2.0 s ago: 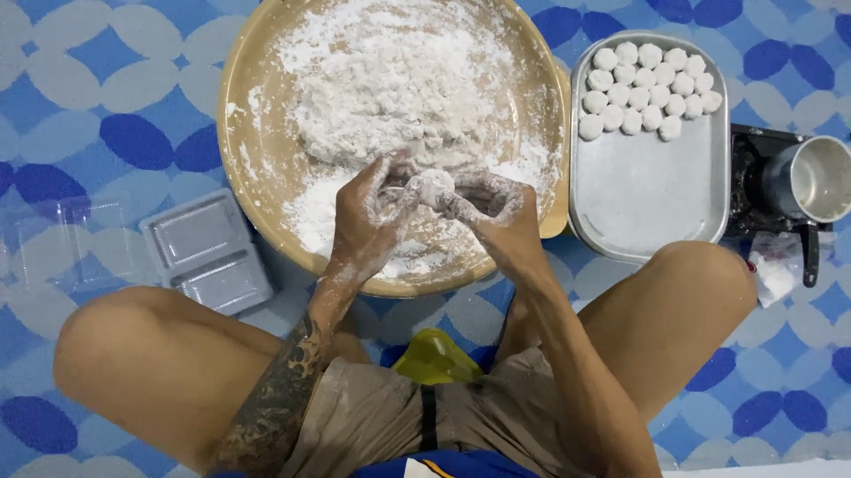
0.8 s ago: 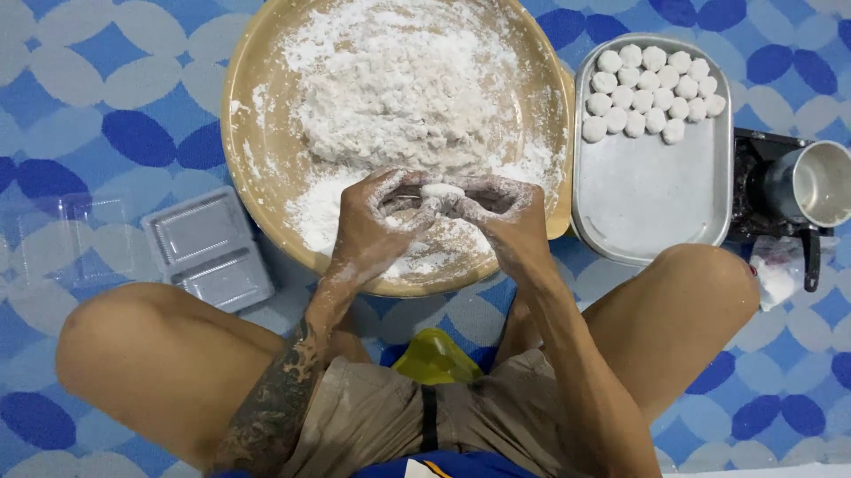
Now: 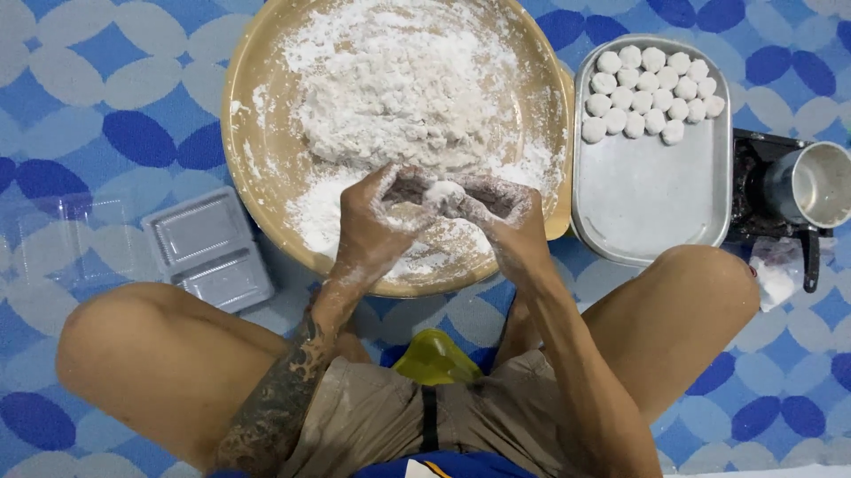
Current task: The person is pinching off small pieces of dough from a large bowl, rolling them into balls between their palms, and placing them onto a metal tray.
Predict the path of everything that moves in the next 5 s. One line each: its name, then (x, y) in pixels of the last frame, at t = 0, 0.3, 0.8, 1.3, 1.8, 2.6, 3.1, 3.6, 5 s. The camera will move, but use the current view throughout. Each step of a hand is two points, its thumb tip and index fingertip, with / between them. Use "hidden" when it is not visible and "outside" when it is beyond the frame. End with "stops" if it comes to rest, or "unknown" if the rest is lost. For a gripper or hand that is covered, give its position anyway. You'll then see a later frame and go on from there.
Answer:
round white dough ball: (444, 197) (447, 195) (452, 193) (433, 205) (426, 223) (435, 225) (424, 236) (427, 225) (438, 190)
left hand: (423, 209)/(405, 180) (430, 219)/(387, 169) (419, 218)/(404, 184) (411, 210)/(410, 188) (369, 213)/(366, 194) (356, 220)/(352, 211) (357, 218)/(353, 209) (358, 223)/(361, 213) (402, 210)/(393, 186)
right hand: (451, 224)/(517, 187) (467, 213)/(502, 191) (466, 207)/(516, 190) (442, 228)/(453, 194) (439, 232)/(426, 224) (449, 241)/(439, 232) (437, 245)/(427, 241) (451, 235)/(441, 227) (479, 207)/(494, 200)

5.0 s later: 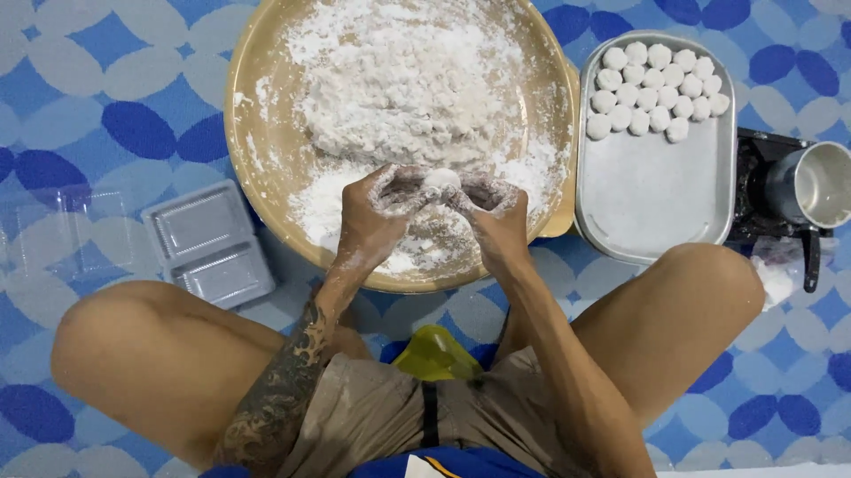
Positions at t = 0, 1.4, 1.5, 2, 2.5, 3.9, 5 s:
left hand: (405, 204)/(396, 180) (413, 194)/(400, 171) (411, 200)/(399, 174) (419, 198)/(407, 173) (404, 201)/(396, 184) (418, 193)/(411, 176) (409, 197)/(400, 175)
right hand: (483, 202)/(497, 196) (463, 208)/(480, 191) (461, 207)/(471, 191) (460, 206)/(478, 183) (466, 203)/(481, 188) (472, 210)/(503, 187) (473, 210)/(492, 183)

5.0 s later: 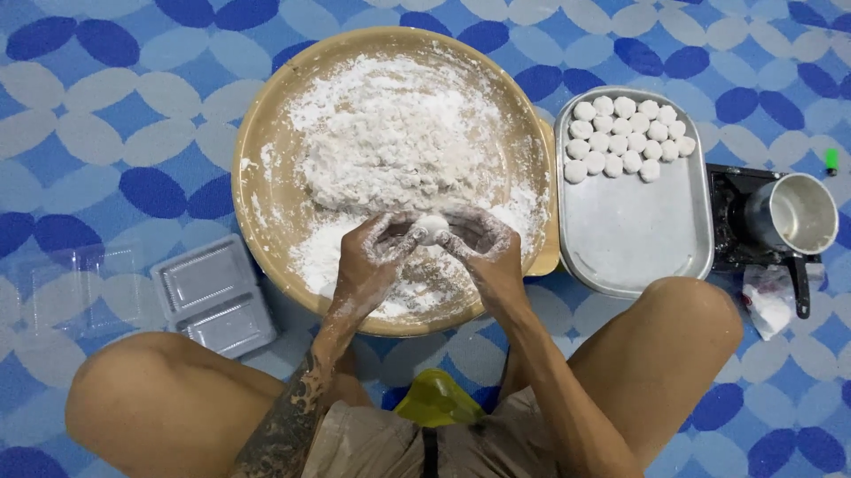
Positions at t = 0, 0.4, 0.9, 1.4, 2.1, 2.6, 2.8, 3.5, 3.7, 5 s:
round white dough ball: (431, 228) (425, 227) (429, 229) (436, 231) (454, 215) (450, 224) (449, 229) (448, 229) (449, 227) (457, 222)
left hand: (400, 243)/(392, 223) (397, 249)/(386, 224) (410, 248)/(389, 214) (427, 258)/(385, 205) (425, 235)/(414, 213) (425, 238)/(410, 220) (423, 238)/(416, 222) (421, 237)/(411, 221) (419, 234)/(407, 222) (422, 238)/(414, 225)
right hand: (460, 252)/(477, 226) (456, 260)/(487, 241) (435, 249)/(448, 217) (468, 258)/(477, 240) (467, 243)/(465, 217) (462, 254)/(509, 223) (455, 249)/(496, 217) (460, 256)/(501, 227) (459, 248)/(502, 224) (457, 244)/(514, 217)

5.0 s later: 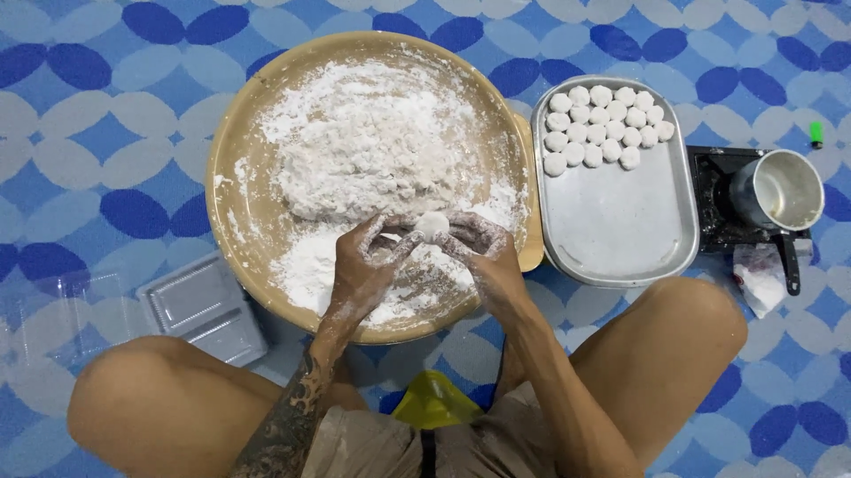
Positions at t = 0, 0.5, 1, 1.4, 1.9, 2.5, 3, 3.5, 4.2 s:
round white dough ball: (432, 226) (437, 235) (466, 237) (557, 216) (666, 182) (677, 152) (649, 151) stops
left hand: (398, 244)/(390, 231) (408, 258)/(394, 219) (441, 247)/(434, 221) (548, 241)/(545, 206) (637, 213)/(639, 176) (536, 182)/(539, 143) (301, 221)/(286, 164) (329, 178)/(292, 136) (345, 131)/(337, 93)
right hand: (435, 248)/(493, 215) (464, 259)/(485, 231) (488, 261)/(505, 248) (563, 211)/(560, 211) (678, 178)/(678, 180) (661, 144)/(682, 131) (454, 179)/(448, 162) (401, 184)/(386, 160) (431, 165)/(414, 136)

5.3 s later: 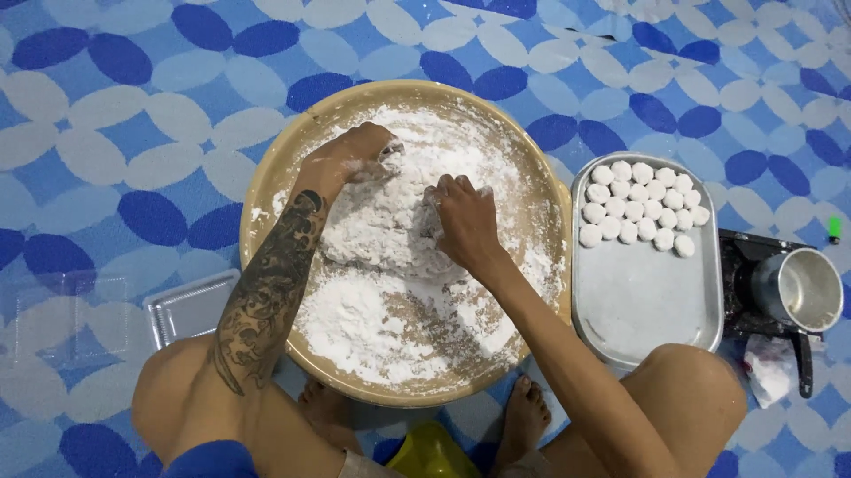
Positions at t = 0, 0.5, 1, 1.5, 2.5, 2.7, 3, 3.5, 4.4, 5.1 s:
small floury dough piece: hidden hidden hidden (436, 206) (435, 267) (432, 268) (444, 279) (510, 266) (431, 311) (429, 314)
left hand: (387, 168)/(389, 155) (377, 182)/(372, 164) (349, 184)/(343, 181) (344, 233)/(332, 227) (390, 309)/(367, 254) (406, 318)/(392, 268) (428, 306)/(422, 283) (385, 264)/(374, 244) (373, 258)/(354, 231) (375, 244)/(353, 210)
right hand: (452, 233)/(435, 203) (451, 222)/(437, 205) (450, 219)/(438, 206) (447, 233)/(440, 208) (453, 279)/(451, 263) (473, 295)/(477, 274) (450, 293)/(456, 268) (509, 275)/(510, 260) (446, 315)/(433, 315) (445, 340)/(433, 318)

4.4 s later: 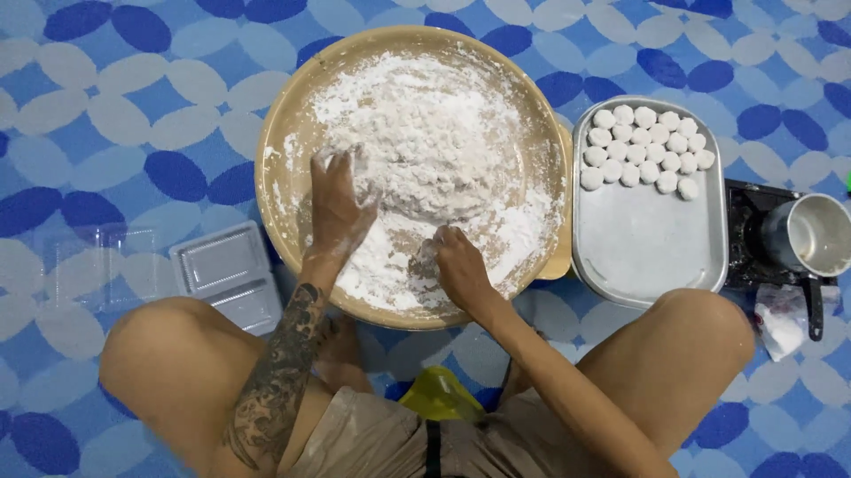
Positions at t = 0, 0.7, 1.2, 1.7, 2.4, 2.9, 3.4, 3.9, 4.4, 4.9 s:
small floury dough piece: (431, 250) (429, 253) (426, 251) (443, 235) (412, 235) (394, 224) (389, 233) stops
left hand: (373, 188)/(354, 163) (376, 186)/(355, 153) (365, 151)/(334, 126) (340, 232)/(308, 192) (330, 244)/(309, 199) (331, 236)/(311, 189) (331, 238)/(310, 189) (331, 232)/(309, 185) (334, 237)/(315, 187) (336, 243)/(317, 191)
right hand: (445, 252)/(433, 253) (445, 278)/(433, 256) (443, 274)/(429, 249) (435, 249)/(430, 234) (409, 247)/(403, 243) (404, 250)/(394, 230) (402, 252)/(391, 246) (408, 258)/(402, 244) (404, 249)/(396, 247) (406, 251)/(396, 243)

